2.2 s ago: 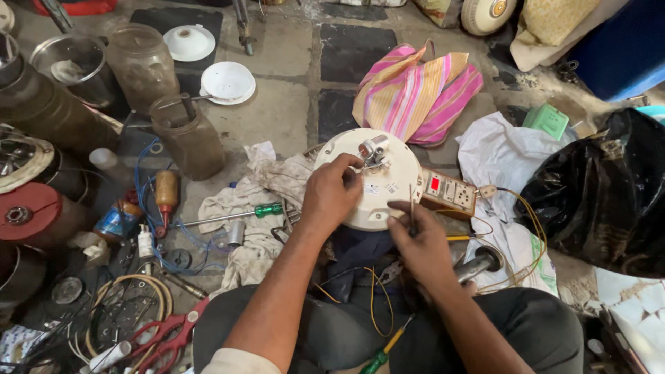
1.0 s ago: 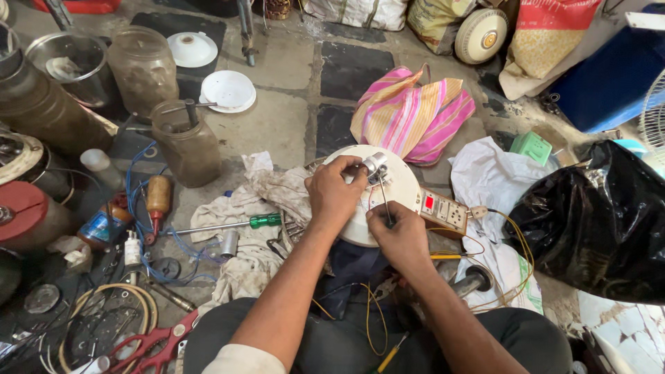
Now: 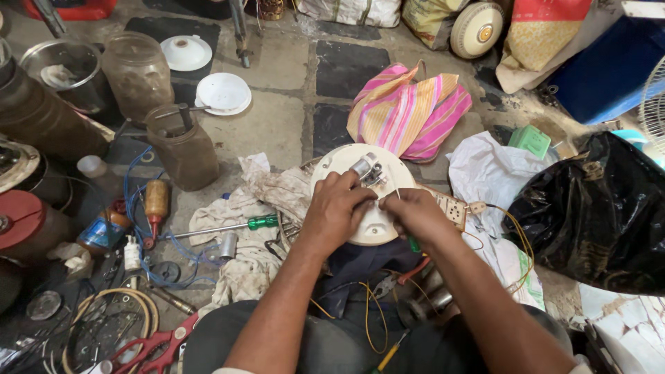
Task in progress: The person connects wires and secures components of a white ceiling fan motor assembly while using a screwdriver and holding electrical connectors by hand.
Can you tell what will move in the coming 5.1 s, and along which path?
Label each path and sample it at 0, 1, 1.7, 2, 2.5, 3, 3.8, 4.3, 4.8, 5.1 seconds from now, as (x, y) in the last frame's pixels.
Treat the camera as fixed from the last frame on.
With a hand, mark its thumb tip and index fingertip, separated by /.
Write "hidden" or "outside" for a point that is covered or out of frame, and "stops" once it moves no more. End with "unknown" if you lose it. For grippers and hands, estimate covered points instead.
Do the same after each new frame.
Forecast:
white ceiling fan motor: (363, 193) (358, 195) (373, 187) (362, 190) (356, 198) (343, 192) stops
small green-handled screwdriver: (406, 220) hidden (429, 190) (621, 233) hidden hidden hidden hidden hidden hidden
black plastic bag: (592, 216) (592, 216) (592, 216) (592, 216) outside (653, 223) (636, 259) (611, 221) (612, 214) outside
pink and orange striped bag: (407, 112) (407, 112) (407, 112) (407, 112) (407, 112) (407, 112) (407, 112) (412, 112) (452, 115) (558, 164)
left hand: (371, 206)/(374, 194) (367, 197)/(370, 184) (381, 190)/(380, 176) (369, 191)/(367, 180) (353, 201)/(355, 192) (458, 246)/(471, 225) (520, 219)/(511, 215) (424, 116)/(396, 91) (500, 131)/(490, 121) (575, 215)/(580, 209)
right hand: (387, 200)/(384, 207) (382, 202)/(389, 193) (411, 194)/(408, 195) (603, 239)/(627, 212) (561, 237)/(558, 212) (596, 276)/(610, 256) (573, 294)/(575, 290) (568, 246)/(571, 254) (583, 240)/(578, 248) (612, 235)/(612, 236)

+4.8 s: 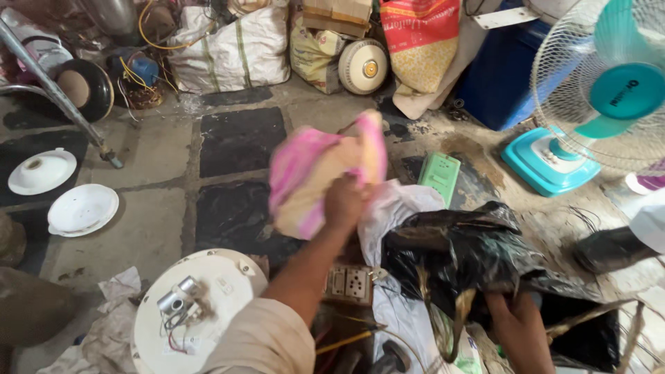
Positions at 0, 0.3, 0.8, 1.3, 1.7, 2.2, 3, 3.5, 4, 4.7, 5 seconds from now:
white ceiling fan motor: (199, 315) (199, 315) (199, 315) (199, 315) (199, 315) (199, 315) (199, 315) (199, 315) (199, 315) (199, 315) (211, 329)
small green-handled screwdriver: hidden hidden hidden hidden hidden hidden hidden hidden (578, 364) outside outside
black plastic bag: (494, 272) (547, 357) (536, 334) (525, 297) (533, 309) (550, 340) (556, 335) (504, 312) (518, 326) stops
pink and orange striped bag: (324, 175) (433, 213) (412, 186) (390, 178) (386, 208) (432, 226) (413, 248) (429, 252) (404, 229) stops
left hand: (370, 186)/(359, 176) (458, 279)/(466, 265) (429, 246)/(421, 241) (420, 204)/(403, 207) (441, 196)/(439, 197) (408, 217)/(414, 178) (423, 330)/(438, 308) (378, 307)/(383, 303) outside outside outside
right hand: (490, 288)/(492, 295) (503, 296)/(509, 289) (558, 309)/(571, 273) (617, 263)/(619, 265) (545, 208)/(570, 173) (451, 262)/(453, 251) (497, 229)/(507, 232) (527, 218)/(534, 228) (565, 337)/(559, 323) outside outside

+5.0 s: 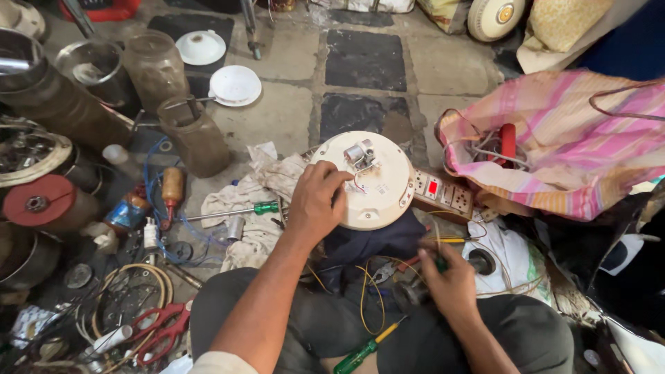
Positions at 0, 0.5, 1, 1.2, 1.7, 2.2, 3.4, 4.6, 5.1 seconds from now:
small green-handled screwdriver: (439, 253) (377, 188) (388, 178) (399, 177) (384, 178) (418, 186) (418, 232) (405, 200) (398, 199)
left hand: (341, 190)/(349, 176) (351, 196)/(357, 176) (353, 186)/(356, 173) (357, 182)/(356, 167) (358, 180)/(360, 166) stops
right hand: (421, 253)/(420, 242) (367, 190)/(373, 187) (373, 181)/(370, 193) (382, 179)/(382, 172) (376, 180)/(380, 170) (399, 186)/(399, 179) (410, 231)/(411, 211) (401, 198)/(402, 189) (399, 196)/(394, 195)

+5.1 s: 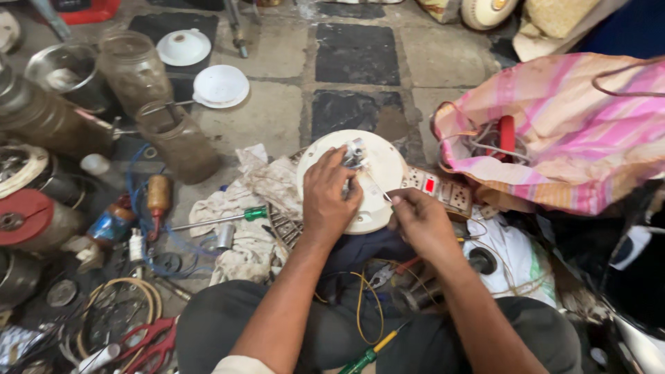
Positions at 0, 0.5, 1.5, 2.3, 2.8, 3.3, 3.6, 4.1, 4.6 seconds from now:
small green-handled screwdriver: (393, 204) (613, 241) (397, 183) (400, 180) (389, 181) (399, 176) (403, 178) (402, 177) (391, 211)
right hand: (393, 200)/(389, 199) (605, 261)/(612, 246) (382, 186)/(390, 174) (379, 186)/(377, 183) (370, 182)/(371, 179) (384, 182)/(386, 174) (384, 182)/(386, 174) (391, 186)/(389, 174) (391, 219)/(390, 201)

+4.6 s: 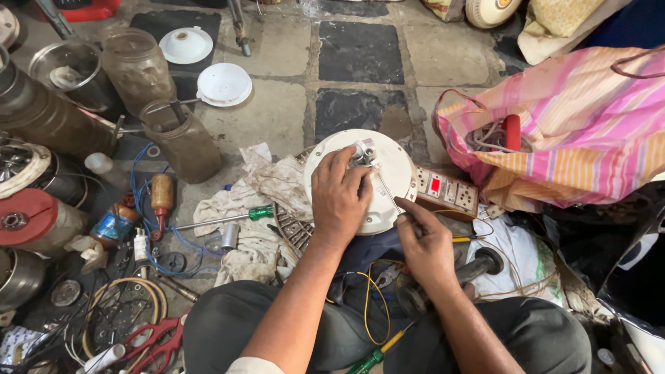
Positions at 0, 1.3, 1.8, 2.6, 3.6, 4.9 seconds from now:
small green-handled screwdriver: (399, 211) (401, 199) (399, 197) (404, 200) (453, 256) outside
left hand: (368, 178)/(364, 169) (368, 176)/(364, 168) (367, 176)/(362, 167) (364, 176)/(360, 167) (374, 183)/(358, 165) (57, 334)/(32, 323)
right hand: (399, 219)/(398, 201) (401, 200)/(401, 200) (400, 200)/(401, 200) (405, 192)/(397, 199) (457, 255)/(451, 264) outside

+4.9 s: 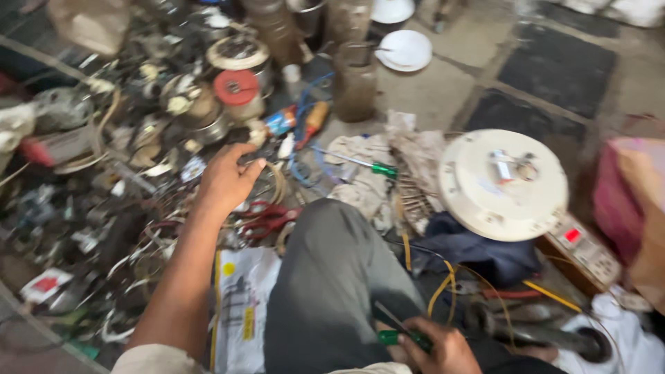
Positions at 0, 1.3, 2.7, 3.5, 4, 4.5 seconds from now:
left hand: (261, 163)/(251, 150) (197, 274)/(204, 262) (345, 270)/(343, 265) outside (259, 320)/(252, 317) (304, 214)/(303, 207)
right hand: (404, 339)/(404, 324) (448, 289)/(452, 273) (476, 280)/(478, 267) (485, 281)/(486, 268) (489, 278)/(493, 270) (581, 220)/(609, 190)

